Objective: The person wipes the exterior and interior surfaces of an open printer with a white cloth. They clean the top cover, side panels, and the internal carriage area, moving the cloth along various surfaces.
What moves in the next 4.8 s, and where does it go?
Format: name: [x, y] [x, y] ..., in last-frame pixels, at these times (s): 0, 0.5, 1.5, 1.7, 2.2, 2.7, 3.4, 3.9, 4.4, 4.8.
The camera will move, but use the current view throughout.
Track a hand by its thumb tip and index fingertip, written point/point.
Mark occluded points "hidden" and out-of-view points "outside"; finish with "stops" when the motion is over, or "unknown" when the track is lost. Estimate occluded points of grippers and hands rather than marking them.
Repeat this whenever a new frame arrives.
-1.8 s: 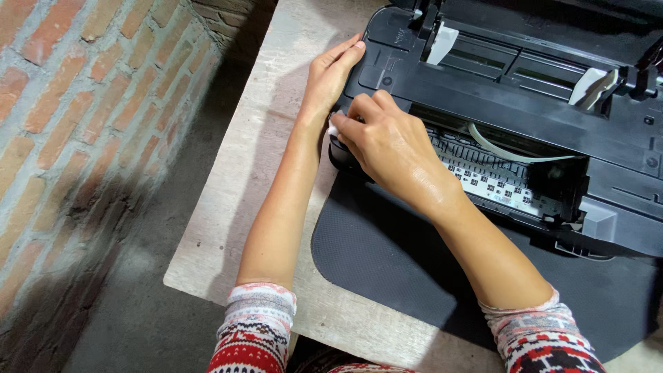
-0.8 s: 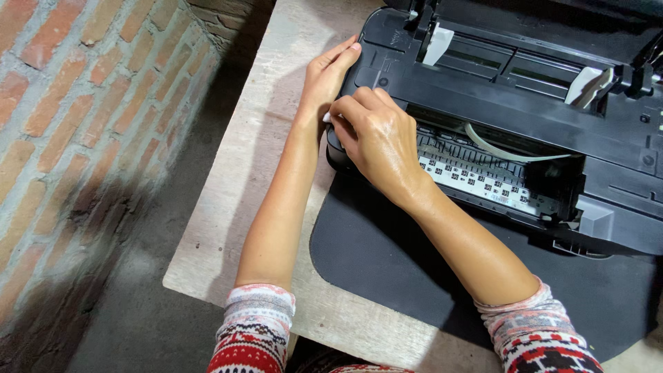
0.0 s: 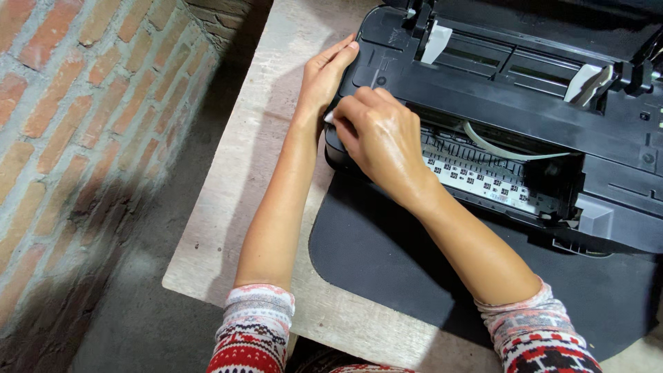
small white cloth: [330, 117] [367, 118] [370, 142] [387, 132] [427, 60] [388, 62] [413, 72] [434, 74] [412, 68] [431, 74]
left hand: [354, 44]/[359, 34] [354, 46]/[359, 37] [353, 45]/[360, 34] [353, 44]/[360, 32] [361, 49]/[351, 29] [373, 60]/[368, 30] [376, 64]/[383, 40] [377, 62]/[385, 41] stops
right hand: [337, 123]/[342, 118] [377, 119]/[380, 109] [382, 147]/[376, 138] [396, 140]/[395, 126] [436, 70]/[436, 57] [395, 92]/[388, 70] [391, 111]/[421, 74] [400, 117]/[433, 77] [380, 117]/[409, 74] [399, 122]/[430, 77]

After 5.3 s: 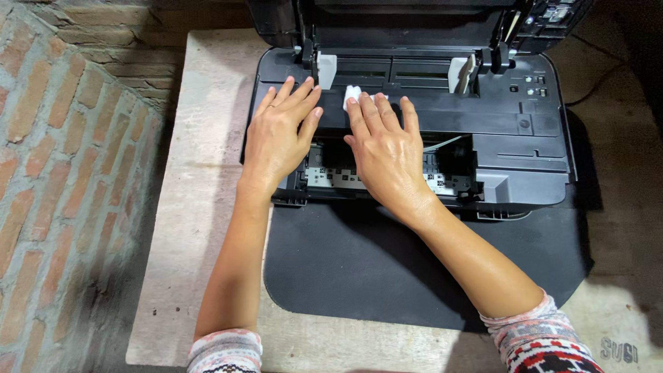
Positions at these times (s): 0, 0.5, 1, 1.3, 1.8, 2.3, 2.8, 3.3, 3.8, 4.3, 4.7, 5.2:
small white cloth: [353, 96] [351, 95] [387, 95] [419, 96] [368, 95] [378, 98] [351, 107] [386, 111] [427, 96] [394, 96] [422, 98] [465, 99]
right hand: [350, 137]/[354, 99] [341, 136]/[346, 97] [372, 137]/[387, 99] [397, 137]/[418, 101] [349, 154]/[367, 100] [363, 151]/[380, 105] [344, 164]/[348, 115] [369, 161]/[385, 118] [400, 145]/[425, 99] [376, 151]/[391, 103] [406, 139]/[421, 104] [451, 125]/[463, 106]

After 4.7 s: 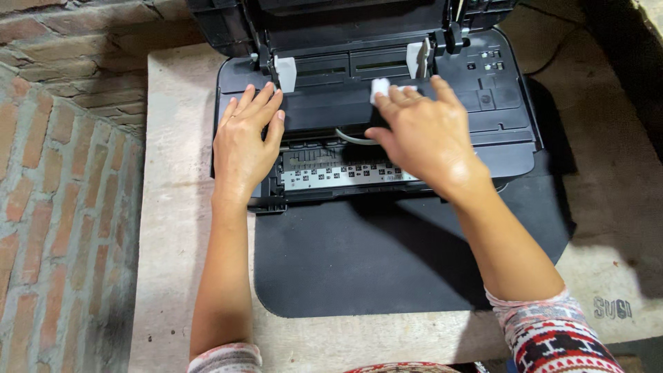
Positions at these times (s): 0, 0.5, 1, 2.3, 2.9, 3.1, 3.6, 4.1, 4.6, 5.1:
small white cloth: [380, 89] [423, 84] [424, 81] [410, 96] [353, 109] [356, 108] [358, 118] [375, 148] [366, 130] [393, 124]
left hand: [280, 111]/[281, 93] [279, 110]/[281, 95] [280, 111]/[281, 93] [283, 108]/[283, 92] [284, 106]/[285, 89] [310, 122]/[314, 117] [343, 142]/[330, 131] [357, 130]/[354, 91] [343, 123]/[349, 77] [345, 125]/[349, 77]
right hand: [371, 131]/[381, 95] [413, 112]/[424, 90] [409, 119]/[422, 97] [399, 138]/[406, 101] [371, 123]/[354, 112] [371, 126]/[356, 111] [379, 134]/[365, 122] [379, 153]/[377, 143] [370, 162]/[364, 140] [368, 159]/[395, 124]

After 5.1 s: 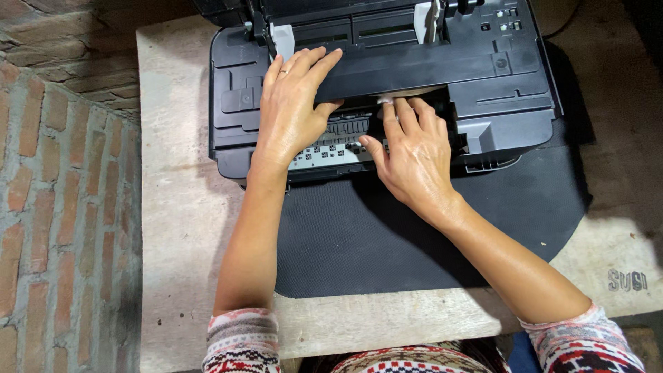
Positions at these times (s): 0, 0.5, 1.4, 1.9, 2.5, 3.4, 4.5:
small white cloth: [385, 100] [385, 107] [385, 115] [376, 127] [366, 122] [380, 127] [383, 121]
pale flat ribbon cable: hidden hidden [401, 97] [410, 97] [422, 98] [422, 98] hidden
left hand: [336, 105]/[337, 53] [333, 105]/[335, 54] [338, 106]/[337, 55] [368, 116]/[361, 114] [359, 111]/[352, 112] [372, 131]/[360, 123] [342, 115]/[372, 101]
right hand: [361, 139]/[388, 101] [384, 134]/[374, 114] [393, 119]/[392, 113] [390, 110]/[385, 114] [375, 135]/[375, 130] [383, 121]/[388, 115] [383, 142]/[381, 120]

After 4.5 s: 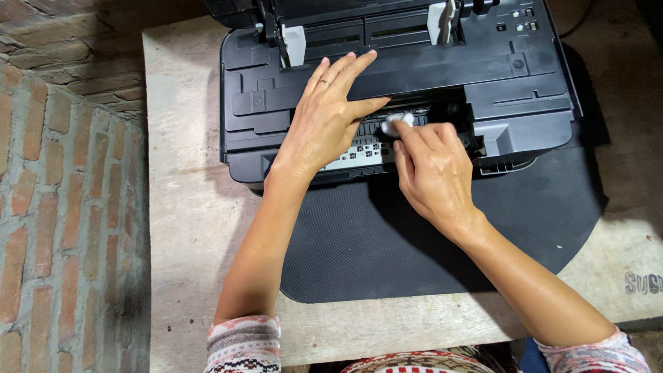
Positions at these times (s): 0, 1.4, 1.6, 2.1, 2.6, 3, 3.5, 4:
small white cloth: [399, 122] [416, 104] [425, 101] [427, 101] [422, 102] [432, 101] [421, 106] [390, 105]
left hand: [355, 116]/[387, 102] [359, 119]/[387, 101] [358, 118]/[387, 101] [358, 118]/[386, 100] [360, 116]/[385, 101] [357, 117]/[385, 102] [352, 109]/[354, 109] [351, 103]/[342, 48]
right hand: [398, 143]/[397, 121] [383, 150]/[415, 108] [386, 149]/[423, 106] [379, 152]/[424, 111] [374, 146]/[420, 111] [392, 156]/[442, 113] [378, 157]/[416, 116] [358, 159]/[388, 115]

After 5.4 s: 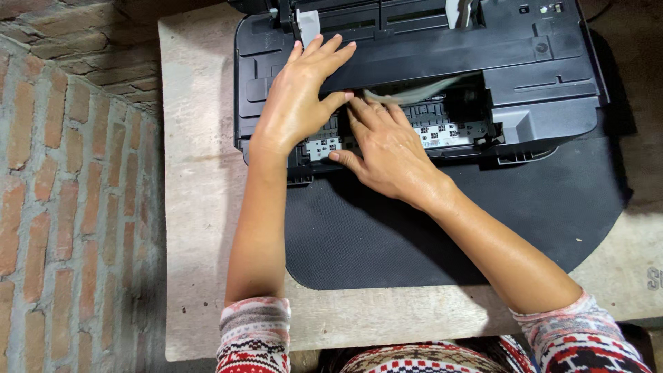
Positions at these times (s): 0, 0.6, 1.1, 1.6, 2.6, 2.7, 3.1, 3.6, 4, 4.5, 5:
small white cloth: [369, 98] [349, 98] [337, 100] [334, 100] [332, 112] [326, 102] [328, 99] [320, 101] [309, 112] [305, 110] [303, 113]
left hand: [349, 98]/[352, 44] [318, 65]/[323, 47] stops
right hand: [331, 155]/[352, 104] [333, 148]/[350, 99] [322, 152]/[341, 106] [333, 138]/[341, 101] [341, 114]/[335, 107] [340, 119]/[326, 107] [334, 129]/[327, 98] [332, 119]/[319, 99] [320, 114]/[319, 108] [327, 121]/[306, 103] [312, 114]/[309, 106]

